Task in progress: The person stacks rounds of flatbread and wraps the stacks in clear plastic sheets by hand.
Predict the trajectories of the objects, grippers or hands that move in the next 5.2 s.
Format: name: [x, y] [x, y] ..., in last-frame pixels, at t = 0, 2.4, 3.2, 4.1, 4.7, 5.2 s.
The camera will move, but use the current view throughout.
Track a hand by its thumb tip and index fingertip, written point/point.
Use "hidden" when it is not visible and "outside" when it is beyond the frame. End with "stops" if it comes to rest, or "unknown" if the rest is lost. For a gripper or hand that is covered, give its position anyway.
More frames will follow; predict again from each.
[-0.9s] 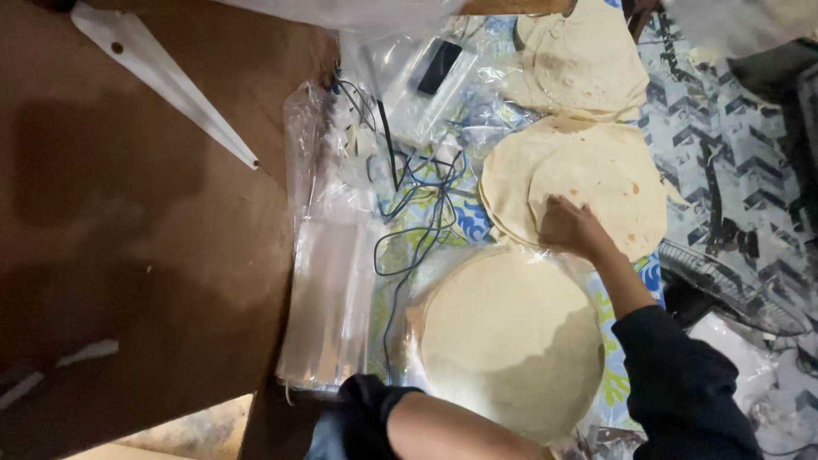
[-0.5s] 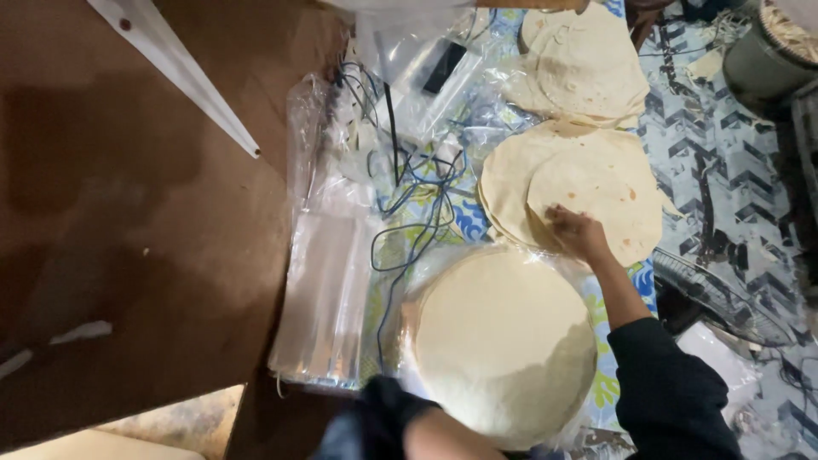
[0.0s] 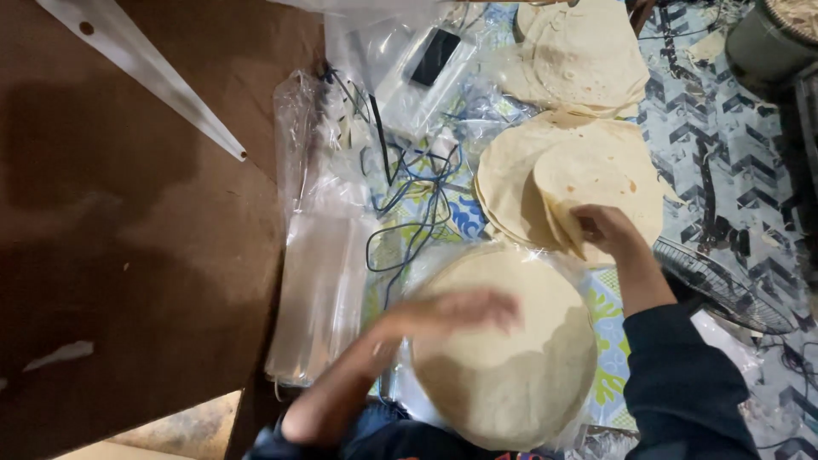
flatbread with small brown spots: [598, 194] [613, 439] [484, 332] [487, 348] [500, 320] [504, 335]
left hand: [491, 320]/[518, 312] [544, 352]/[549, 326] [428, 386]/[438, 374] [425, 405]/[432, 395] [426, 370]/[432, 362] [410, 384]/[420, 375]

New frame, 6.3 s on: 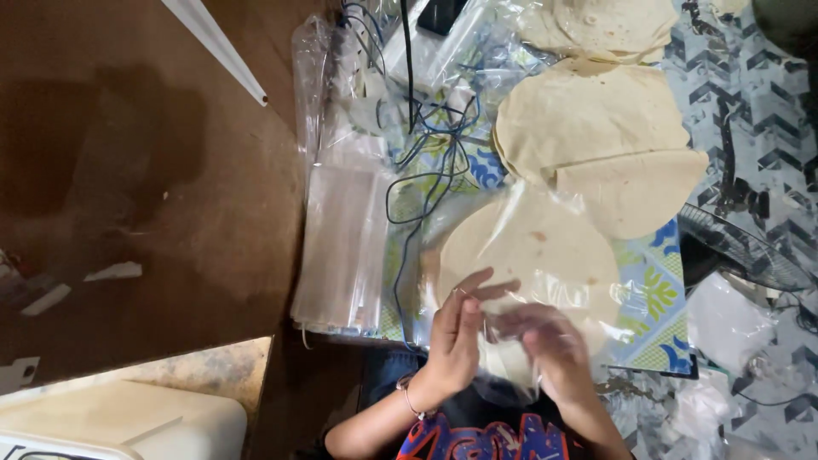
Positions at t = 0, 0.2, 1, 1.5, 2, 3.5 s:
clear plastic sheet: [530, 287] [516, 277] [590, 329] [528, 276] [528, 274] [546, 279]
left hand: [461, 302]/[481, 271] [448, 282]/[460, 271] [512, 345]/[536, 329] [450, 293]/[448, 280] [445, 297]/[422, 247] [518, 313]/[525, 287]
right hand: [530, 335]/[521, 303] [563, 314]/[557, 303] [705, 360]/[672, 354] [632, 300]/[628, 294] [625, 289]/[618, 285] [600, 310]/[613, 309]

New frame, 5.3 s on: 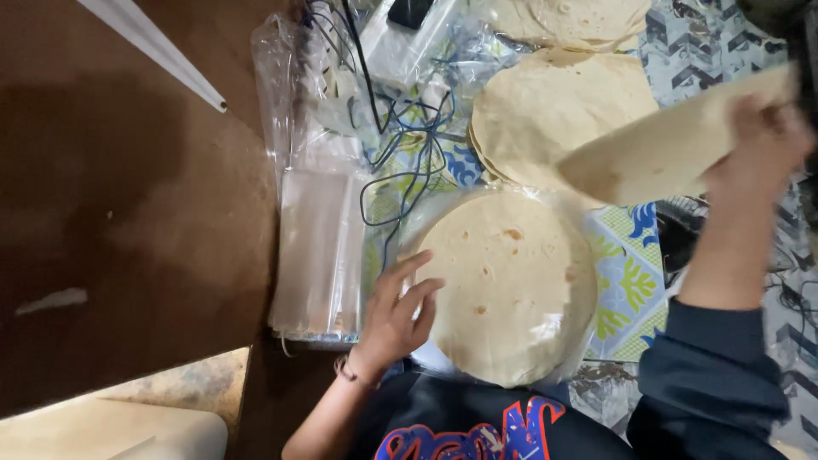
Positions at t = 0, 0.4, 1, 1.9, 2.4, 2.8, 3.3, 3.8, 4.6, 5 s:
pale speckled flatbread: [677, 141] [713, 207] [476, 261] [479, 261] [486, 295] [494, 349] [518, 318] [558, 388] [310, 336] [363, 358]
flatbread with large brown spot: [677, 141] [713, 209] [496, 262] [508, 267] [532, 302] [546, 356] [628, 336] [744, 352] [762, 164] [586, 132]
left hand: [428, 292]/[433, 277] [649, 316]/[658, 210] [465, 294]/[511, 262] [496, 297]/[495, 283] [481, 305]/[477, 288] [504, 357]/[504, 381] [490, 429]/[456, 429] [498, 313]/[524, 309] [316, 363]/[328, 333] [328, 377]/[355, 308]
right hand: [748, 102]/[752, 94] outside [482, 365]/[506, 321] [517, 321]/[524, 295] [586, 311]/[576, 303] [596, 345]/[580, 337] [667, 321]/[651, 314] [764, 257]/[754, 252] [702, 191]/[698, 187] [665, 177]/[664, 172]

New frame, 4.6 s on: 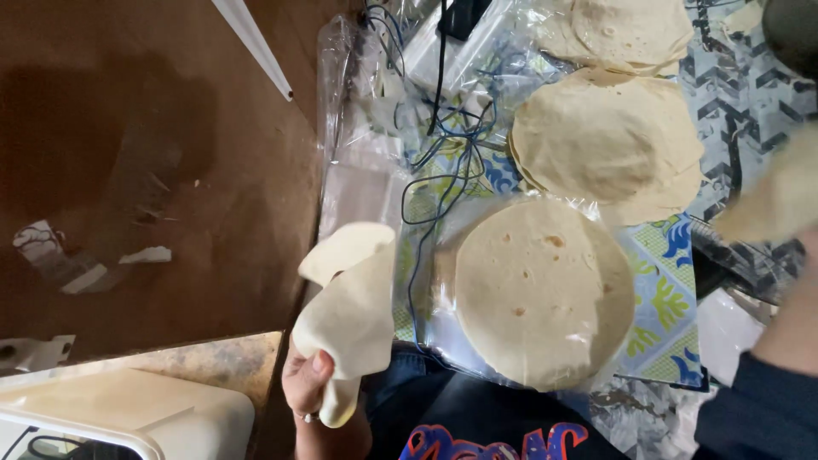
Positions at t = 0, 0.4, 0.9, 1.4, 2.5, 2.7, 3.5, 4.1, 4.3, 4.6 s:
pale speckled flatbread: [348, 307] [402, 325] [418, 337] [501, 378] [530, 279] [525, 281] stops
flatbread with large brown spot: [777, 192] [607, 150] [593, 145] stops
clear plastic sheet: hidden hidden hidden hidden hidden hidden [347, 242] [478, 246] [494, 271] [500, 270]
left hand: [345, 338]/[357, 311] [364, 346]/[387, 288] [382, 369]/[430, 356] [439, 417]/[472, 426] [454, 285]/[445, 250] [459, 303]/[451, 271] [332, 240]/[328, 223] [410, 275]/[417, 258] [431, 279]/[421, 257] [505, 346]/[481, 284]
right hand: [717, 214]/[714, 210] [682, 198]/[681, 193] unknown

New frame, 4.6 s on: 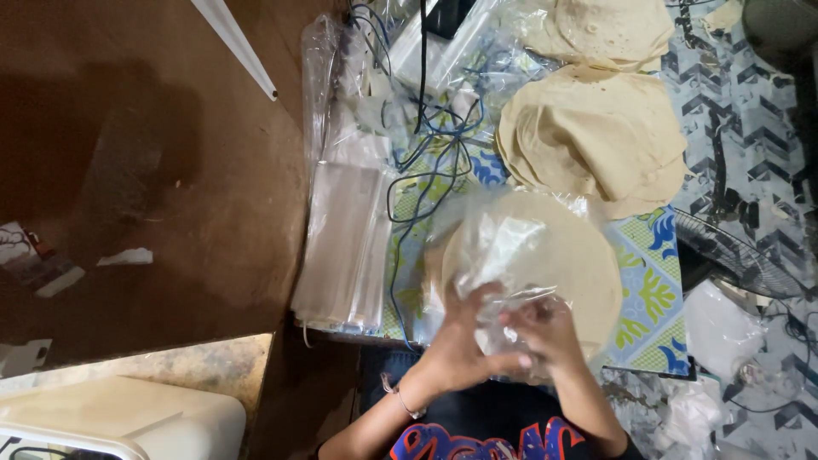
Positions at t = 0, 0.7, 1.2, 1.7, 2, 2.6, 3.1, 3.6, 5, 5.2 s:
clear plastic sheet: [505, 268] [507, 269] [535, 284] [586, 276] [669, 290] [586, 255] [533, 280] [551, 282] [526, 277] [526, 277]
left hand: [512, 346]/[487, 283] [438, 293]/[433, 269] [442, 306]/[454, 291] [333, 253]/[333, 227] [372, 254]/[334, 204] [483, 280]/[476, 270] [440, 272]/[409, 246] [427, 282]/[418, 285] [397, 329]/[391, 312] [397, 333]/[392, 316]
right hand: [510, 312]/[525, 314] [544, 312]/[565, 322] [538, 307]/[543, 308] [666, 282]/[652, 285] [730, 287]/[709, 305] [666, 271]/[648, 290] [624, 277]/[628, 268] [615, 327]/[633, 291] [615, 200]/[639, 197] [608, 177]/[628, 181]

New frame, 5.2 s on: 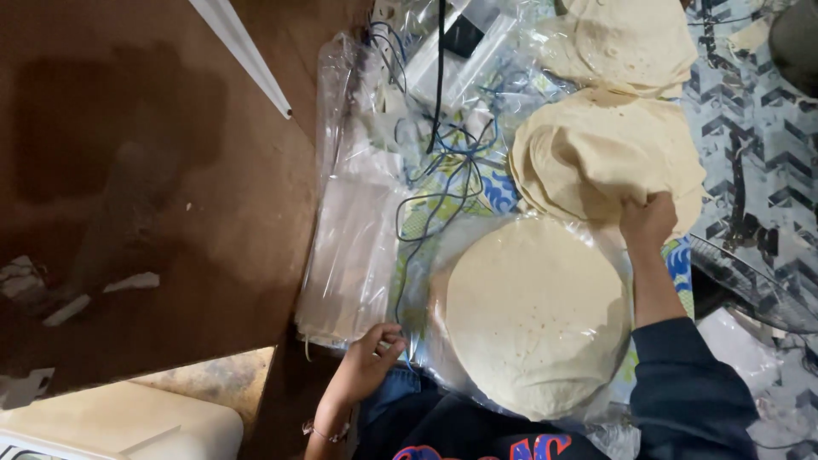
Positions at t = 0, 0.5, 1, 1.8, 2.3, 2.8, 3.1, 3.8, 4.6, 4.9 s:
flatbread with large brown spot: [616, 164] [628, 212] [664, 364] [519, 298] [514, 315] [460, 297] [369, 367] [508, 438] [554, 297] [549, 295]
pale round flatbread: hidden hidden [665, 371] [543, 324] [588, 367] [742, 226] [772, 181] [636, 171] stops
left hand: [401, 346]/[397, 329] [476, 318]/[479, 285] [557, 416]/[569, 407] [544, 377]/[529, 310] [482, 321]/[505, 297] [315, 324]/[319, 305] [326, 354]/[334, 350] [490, 388]/[510, 395] [460, 275]/[449, 250] [462, 297]/[448, 269]

